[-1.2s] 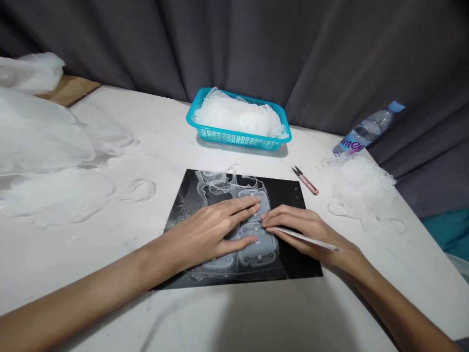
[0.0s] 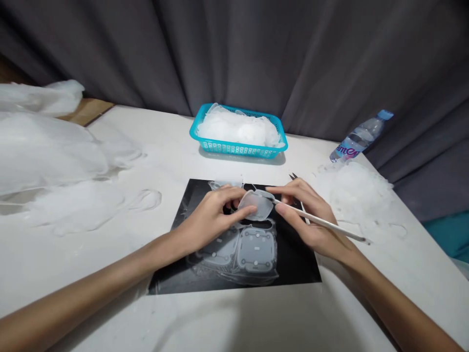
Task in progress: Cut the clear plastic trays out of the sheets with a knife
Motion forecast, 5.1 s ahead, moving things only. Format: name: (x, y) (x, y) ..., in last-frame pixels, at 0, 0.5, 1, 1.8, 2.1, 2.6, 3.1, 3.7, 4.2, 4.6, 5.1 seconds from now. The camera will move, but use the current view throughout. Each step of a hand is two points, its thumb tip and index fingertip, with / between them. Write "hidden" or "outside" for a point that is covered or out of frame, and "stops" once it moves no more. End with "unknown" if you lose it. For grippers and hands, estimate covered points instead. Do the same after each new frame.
white craft knife: (321, 221) (278, 229) (278, 238) (288, 209) (287, 243) (317, 231) (330, 239) (323, 242) (320, 242) (321, 250) (344, 236)
clear plastic sheet of molded trays: (238, 242) (237, 243) (236, 245) (258, 222) (259, 223) (257, 226) (257, 211) (259, 212) stops
left hand: (259, 207)/(250, 210) (255, 209)/(245, 199) (259, 219)/(252, 219) (240, 251)/(231, 248) (241, 241)/(236, 239) (255, 178)/(258, 164) (276, 250)/(280, 226) (277, 239)/(281, 226) (279, 241)/(283, 227) (278, 240)/(282, 226) (279, 239)/(280, 217)
right hand: (281, 205)/(269, 192) (257, 215)/(258, 194) (259, 223)/(254, 197) (281, 198)/(282, 181) (269, 229)/(273, 222) (291, 214)/(281, 224) (292, 238)/(289, 237) (291, 240)/(284, 241) (289, 241)/(282, 241) (293, 241)/(280, 244) (299, 226)/(301, 231)

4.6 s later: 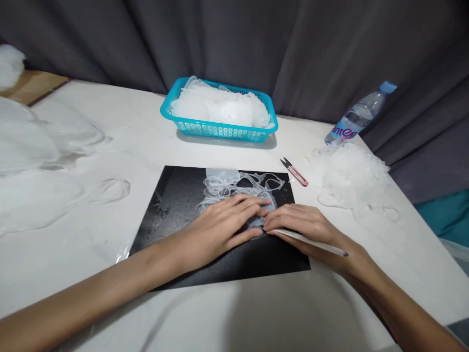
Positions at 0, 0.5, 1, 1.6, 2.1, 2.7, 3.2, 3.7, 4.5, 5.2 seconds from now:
white craft knife: (308, 242) (333, 225) (275, 247) (294, 235) (297, 235) (299, 234) (282, 210) (290, 189) (267, 215) (278, 219)
clear plastic sheet of molded trays: (242, 202) (246, 202) (235, 207) (234, 221) (232, 226) (233, 222) (238, 214) (242, 211) (247, 225) (236, 194)
left hand: (262, 233)/(268, 217) (263, 231)/(266, 207) (262, 233)/(240, 203) (262, 217)/(249, 203) (260, 214)/(246, 203) (257, 232)/(250, 202) (244, 193)/(227, 175) (222, 181)/(203, 194) (249, 207)/(237, 204) (209, 165)/(203, 173)
right hand: (277, 234)/(264, 237) (285, 216)/(287, 221) (268, 224)/(267, 224) (264, 222)/(266, 220) (263, 218)/(263, 218) (267, 226)/(259, 195) (259, 188)/(258, 196) (293, 185)/(294, 190) (247, 202)/(245, 205) (268, 202)/(271, 208)

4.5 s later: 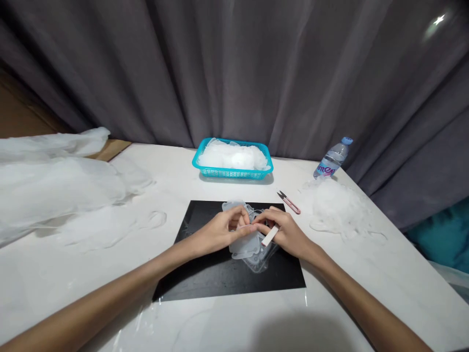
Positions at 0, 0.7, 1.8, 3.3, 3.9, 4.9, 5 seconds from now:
white craft knife: (270, 236) (279, 239) (285, 231) (287, 220) (282, 251) (276, 260) (277, 263)
clear plastic sheet of molded trays: (255, 244) (247, 220) (252, 226) (250, 209) (252, 232) (242, 236) (243, 239)
left hand: (256, 227)/(248, 226) (231, 199)/(226, 204) (247, 220)/(240, 213) (263, 183)/(255, 187) (245, 252)/(238, 243) (238, 269)/(247, 270) (238, 254)/(249, 251)
right hand: (255, 225)/(253, 228) (271, 226)/(273, 231) (273, 216)/(270, 219) (277, 204)/(275, 197) (267, 243)/(263, 225) (261, 247)/(253, 241) (263, 248)/(253, 243)

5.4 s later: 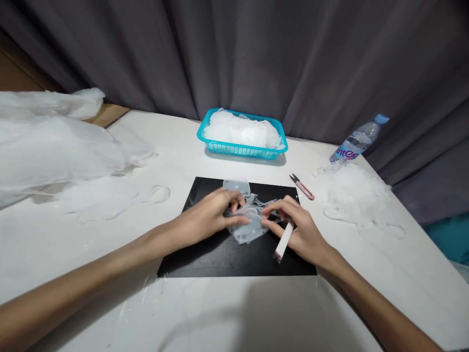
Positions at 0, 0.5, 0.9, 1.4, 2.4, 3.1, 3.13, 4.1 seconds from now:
white craft knife: (284, 242) (290, 236) (279, 238) (318, 246) (306, 254) (302, 253) (302, 252) (301, 258)
clear plastic sheet of molded trays: (248, 215) (249, 221) (246, 215) (252, 216) (240, 209) stops
left hand: (250, 218)/(244, 208) (248, 243)/(234, 241) (236, 195)/(236, 186) (239, 209)/(247, 199) (260, 248)/(269, 237) stops
right hand: (263, 223)/(262, 216) (276, 222)/(267, 213) (274, 223)/(267, 212) (299, 229)/(276, 227) (277, 254)/(266, 252) (272, 253)/(263, 253) stops

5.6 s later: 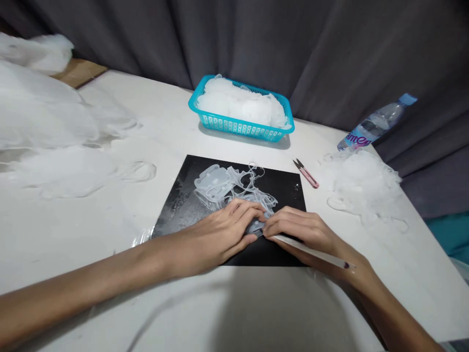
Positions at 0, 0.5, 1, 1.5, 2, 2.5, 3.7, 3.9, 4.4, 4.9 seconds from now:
white craft knife: (309, 250) (331, 249) (266, 221) (304, 202) (293, 203) (308, 188) (297, 209) (295, 212) (298, 212) (289, 224)
clear plastic sheet of molded trays: (234, 193) (237, 192) (238, 191) (248, 186) (248, 186) (249, 187) (245, 186) (241, 185) (247, 187) (247, 196)
clear plastic tray: (254, 221) (256, 219) (243, 213) (253, 193) (253, 199) (255, 194) (243, 232) (243, 235) (251, 218) (254, 220)
left hand: (256, 236)/(266, 226) (258, 236)/(263, 218) (255, 233)/(239, 198) (268, 208)/(268, 198) (269, 216)/(267, 205) (269, 206)/(266, 191) (271, 219)/(253, 229) (272, 260)/(256, 225) (258, 247)/(259, 206) (261, 249)/(252, 227)
right hand: (274, 244)/(267, 245) (281, 239)/(281, 242) (262, 229)/(266, 227) (266, 211)/(269, 194) (276, 207)/(272, 210) (281, 205)/(274, 204) (279, 206)/(273, 185) (258, 214)/(254, 204) (266, 207)/(268, 217) (270, 215)/(272, 219)

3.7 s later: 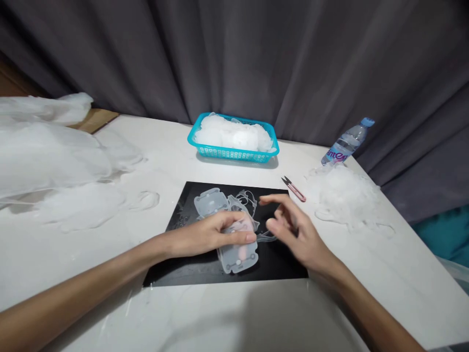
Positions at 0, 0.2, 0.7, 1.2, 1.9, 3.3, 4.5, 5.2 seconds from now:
white craft knife: (283, 224) (282, 227) (284, 226) (278, 238) (276, 232) (268, 241) (304, 202) (312, 196)
clear plastic sheet of molded trays: (238, 207) (236, 206) (241, 208) (242, 215) (249, 224) (248, 221) (250, 207) (286, 199)
clear plastic tray: (238, 248) (239, 251) (245, 235) (248, 237) (234, 240) (229, 232) (238, 263) (246, 243)
left hand: (260, 235)/(247, 245) (263, 272)/(251, 241) (253, 262)/(251, 224) (254, 263)/(247, 243) (233, 230)/(224, 244) (246, 218)/(242, 229) (258, 283)/(251, 263) (251, 243)/(250, 242)
right hand: (268, 222)/(262, 205) (251, 231)/(247, 223) (256, 225)/(260, 233) (261, 231)/(263, 235) (279, 220)/(279, 227) (253, 226)/(247, 215) (292, 196)/(294, 197) (300, 187)/(297, 190)

